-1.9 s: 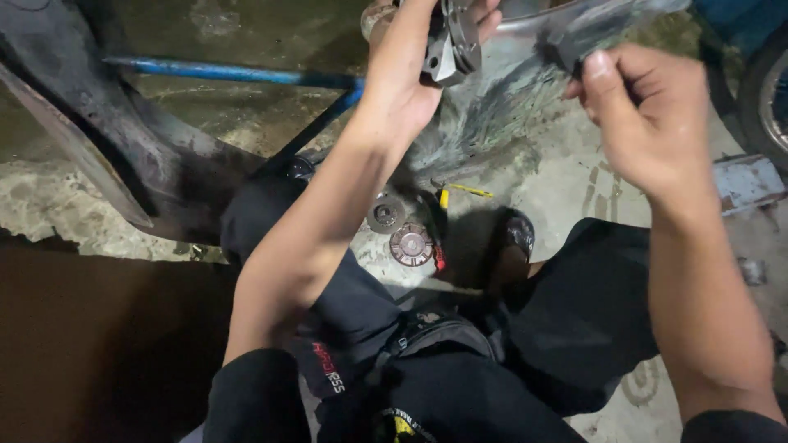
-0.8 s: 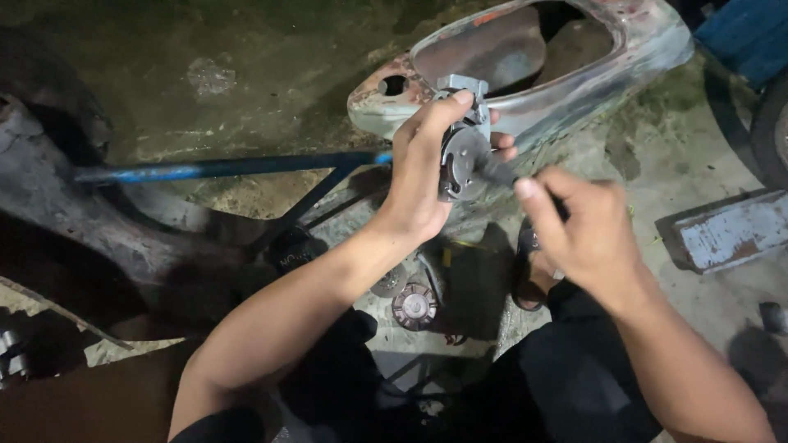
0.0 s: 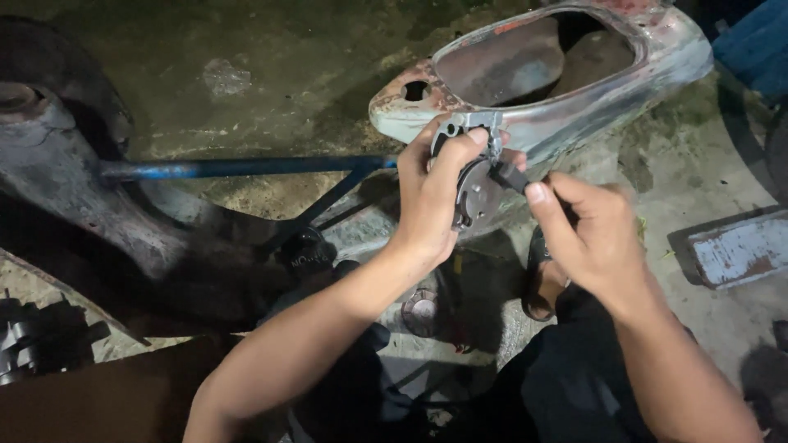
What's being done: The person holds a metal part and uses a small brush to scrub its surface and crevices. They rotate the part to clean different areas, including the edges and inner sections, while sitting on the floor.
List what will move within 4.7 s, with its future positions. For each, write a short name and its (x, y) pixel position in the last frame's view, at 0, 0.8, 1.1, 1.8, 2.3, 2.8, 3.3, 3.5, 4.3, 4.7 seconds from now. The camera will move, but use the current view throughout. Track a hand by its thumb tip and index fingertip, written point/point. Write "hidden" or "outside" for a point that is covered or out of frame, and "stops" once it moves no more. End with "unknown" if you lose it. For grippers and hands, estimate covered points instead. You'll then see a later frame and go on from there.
silver domed metal housing: (474, 170) (474, 167) (481, 170) (488, 177) (491, 183) (490, 187) (484, 183) (484, 190) stops
small black brush: (529, 188) (522, 201) (525, 197) (523, 216) (521, 218) (536, 196) (521, 206) (510, 228) (562, 173) (547, 188)
left hand: (481, 134)/(495, 141) (484, 132)/(483, 139) (496, 134)/(494, 140) (516, 160)/(514, 162) (517, 161)/(515, 168) (510, 158)/(505, 168) (507, 159)/(505, 164) (505, 161)/(503, 167) (507, 158)/(499, 154) (494, 155)/(493, 161)
right hand: (535, 186)/(572, 227) (520, 198)/(543, 234) (525, 194)/(547, 229) (519, 223)/(527, 220) (526, 216)/(534, 222) (529, 203)/(541, 204) (517, 217)/(529, 222) (507, 228)/(517, 233) (560, 165)/(569, 187) (547, 183)/(557, 218)

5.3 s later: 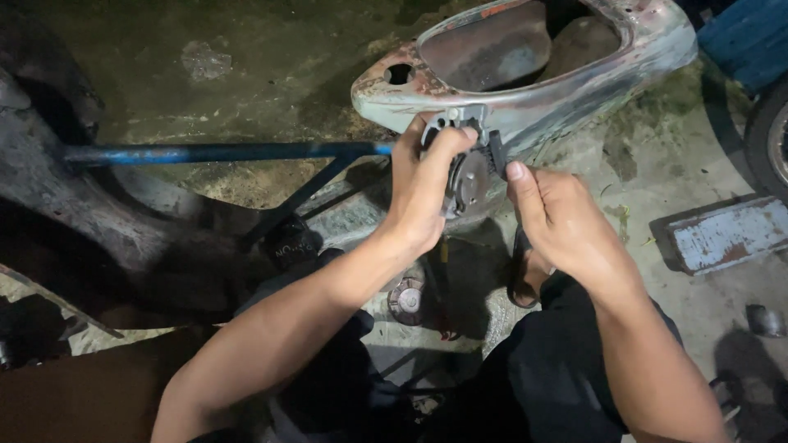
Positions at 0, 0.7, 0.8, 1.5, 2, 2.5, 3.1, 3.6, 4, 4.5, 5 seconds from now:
silver domed metal housing: (461, 165) (450, 163) (453, 164) (446, 159) (432, 145) (398, 114) (452, 141) (488, 120) (450, 141) (442, 127) (427, 126)
small black brush: (506, 169) (494, 177) (499, 172) (486, 180) (478, 192) (463, 219) (509, 164) (525, 185) (512, 165) (519, 163) (490, 178)
left hand: (477, 130)/(465, 127) (461, 129)/(448, 127) (468, 135)/(453, 132) (443, 126)/(435, 135) (425, 114)/(418, 125) (390, 94)/(379, 92) (450, 101)/(431, 117) (458, 100)/(472, 115) (408, 87)/(439, 83) (423, 87)/(440, 107) (412, 74)/(393, 120)
right hand: (520, 164)/(525, 219) (509, 174)/(522, 223) (514, 169)/(523, 221) (499, 175)/(504, 235) (485, 174)/(486, 232) (470, 208)/(495, 257) (463, 197)/(501, 191) (526, 161)/(516, 209) (488, 183)/(512, 215) (524, 184)/(525, 139) (494, 206)/(492, 159)

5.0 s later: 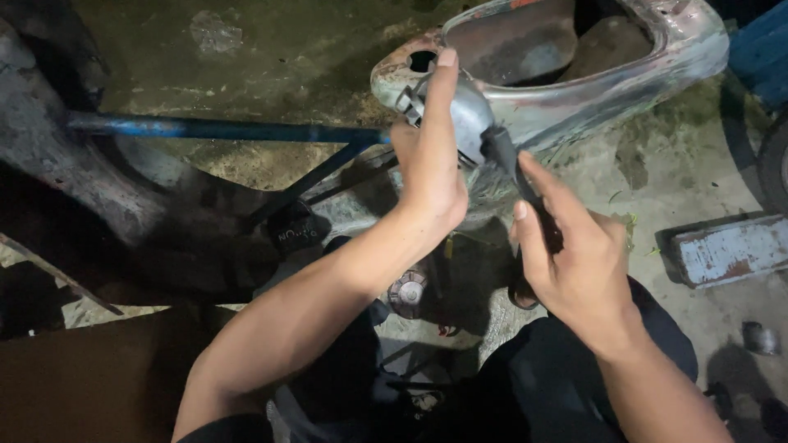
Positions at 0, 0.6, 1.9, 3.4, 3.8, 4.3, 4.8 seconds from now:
silver domed metal housing: (458, 121) (454, 125) (455, 132) (487, 169) (495, 184) (528, 229) (529, 244)
small black brush: (521, 181) (512, 172) (506, 182) (548, 193) (551, 199) (567, 223) (573, 233)
left hand: (454, 64)/(419, 112) (441, 64)/(393, 127) (445, 74)/(432, 120) (527, 207)/(487, 159) (520, 226)/(501, 180) (546, 276)/(532, 239) (539, 296)/(542, 261)
right hand: (523, 210)/(525, 161) (519, 207)/(518, 155) (520, 221)/(511, 170) (549, 187)/(562, 210) (555, 193)/(564, 213) (563, 197)/(596, 246) (576, 189)/(620, 240)

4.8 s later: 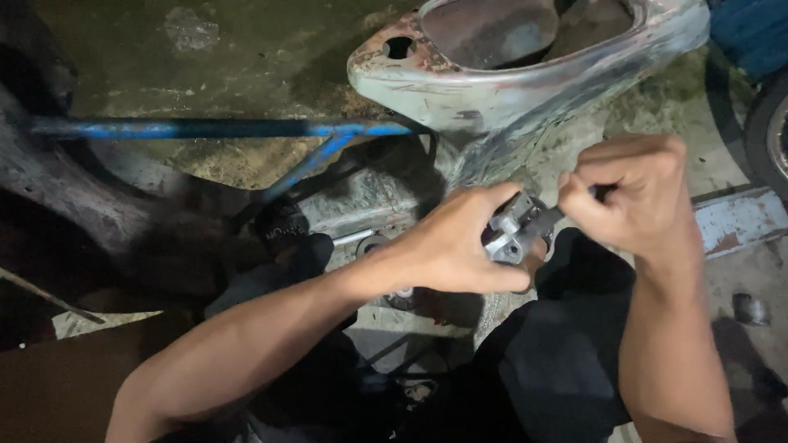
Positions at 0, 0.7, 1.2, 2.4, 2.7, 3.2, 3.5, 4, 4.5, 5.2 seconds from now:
silver domed metal housing: (512, 228) (509, 238) (506, 227) (509, 225) (508, 227) (505, 223) (506, 222) (498, 227) (503, 229) (500, 249)
small black brush: (557, 214) (553, 229) (556, 214) (553, 196) (549, 200) (537, 227) (537, 227) (541, 197) (548, 200) (532, 230)
left hand: (524, 280)/(526, 244) (528, 291)/(518, 231) (527, 252)/(504, 201) (535, 256)/(503, 211) (535, 256)/(505, 209) (537, 262)/(503, 215) (530, 263)/(501, 217) (532, 264)/(503, 193) (542, 269)/(504, 230) (534, 292)/(510, 248)
right hand: (557, 169)/(603, 219) (566, 172)/(607, 226) (574, 160)/(606, 223) (567, 155)/(579, 216) (561, 158)/(582, 220) (551, 167)/(583, 229) (549, 168)/(585, 228) (558, 157)/(582, 214) (548, 161)/(588, 214) (545, 173)/(583, 222)

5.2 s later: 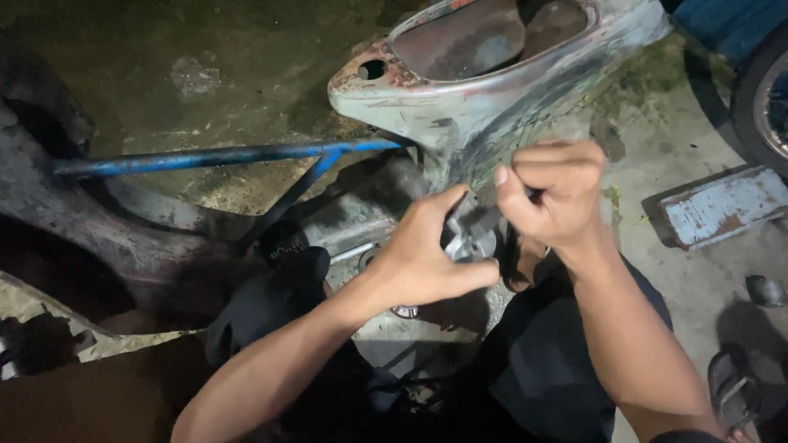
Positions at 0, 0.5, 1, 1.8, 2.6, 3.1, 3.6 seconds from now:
silver domed metal housing: (468, 233) (443, 225) (431, 202) (436, 211) (449, 207) (463, 209) (454, 230)
small black brush: (496, 213) (497, 205) (485, 195) (475, 239) (470, 259) (481, 261) (475, 270)
left hand: (500, 267)/(479, 232) (449, 152)/(455, 160) (423, 125)/(417, 139) (417, 158)/(433, 164) (420, 162)/(426, 178) (438, 168)/(454, 184) (402, 180)/(393, 152)
right hand: (498, 159)/(543, 202) (499, 160)/(536, 216) (484, 160)/(528, 202) (470, 199)/(510, 237) (442, 239)/(471, 194) (452, 234)/(483, 222) (446, 259)/(472, 242)

